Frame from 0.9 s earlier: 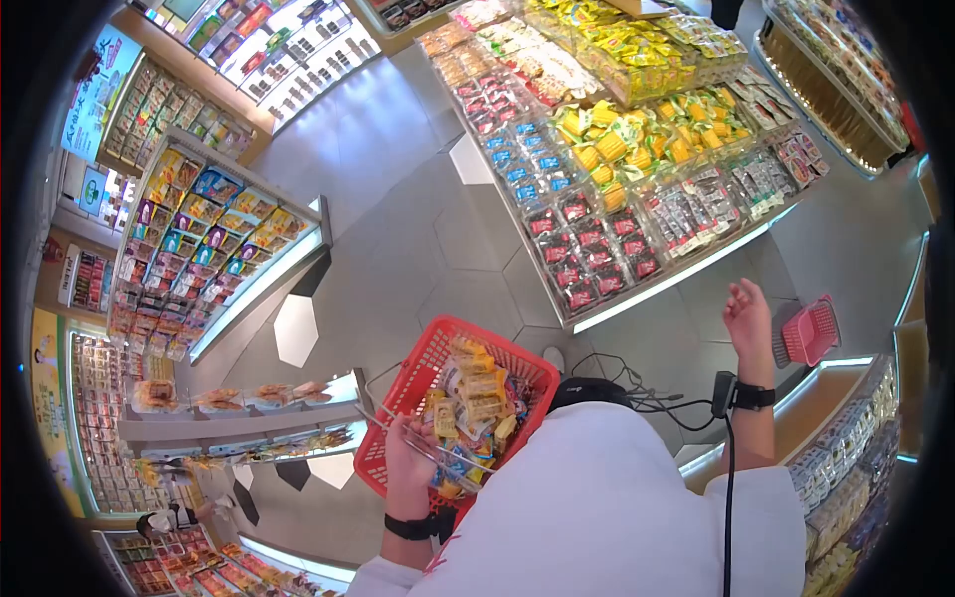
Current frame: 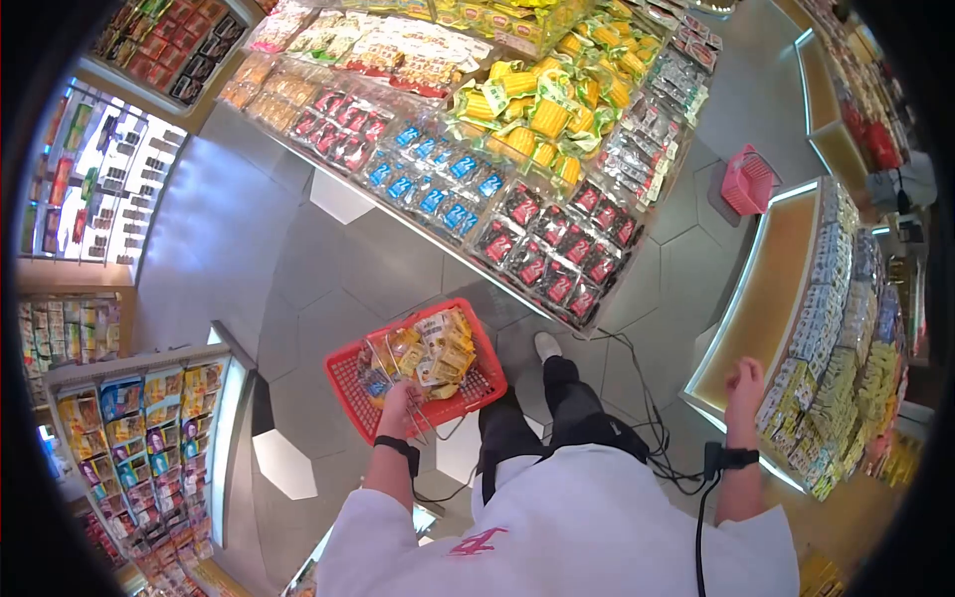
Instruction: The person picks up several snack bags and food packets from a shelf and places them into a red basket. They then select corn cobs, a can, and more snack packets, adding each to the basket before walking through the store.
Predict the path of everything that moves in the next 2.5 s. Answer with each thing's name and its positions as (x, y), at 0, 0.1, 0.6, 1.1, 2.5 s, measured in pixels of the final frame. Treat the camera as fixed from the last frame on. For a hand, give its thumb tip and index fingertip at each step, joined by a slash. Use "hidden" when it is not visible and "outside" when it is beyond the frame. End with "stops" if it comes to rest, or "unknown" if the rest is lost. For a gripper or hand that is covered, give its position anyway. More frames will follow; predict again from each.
red shopping basket with snacks: (416, 369) (416, 355) (451, 315) (457, 306) (462, 312)
left hand: (411, 381)/(415, 385) (420, 362)/(422, 368) (446, 321)/(443, 324) (452, 302)/(450, 305) (444, 320)/(428, 313)
right hand: (742, 362)/(742, 363) (741, 406)/(742, 406) (687, 464)/(688, 463) (662, 465)/(663, 463) (644, 473)/(642, 472)

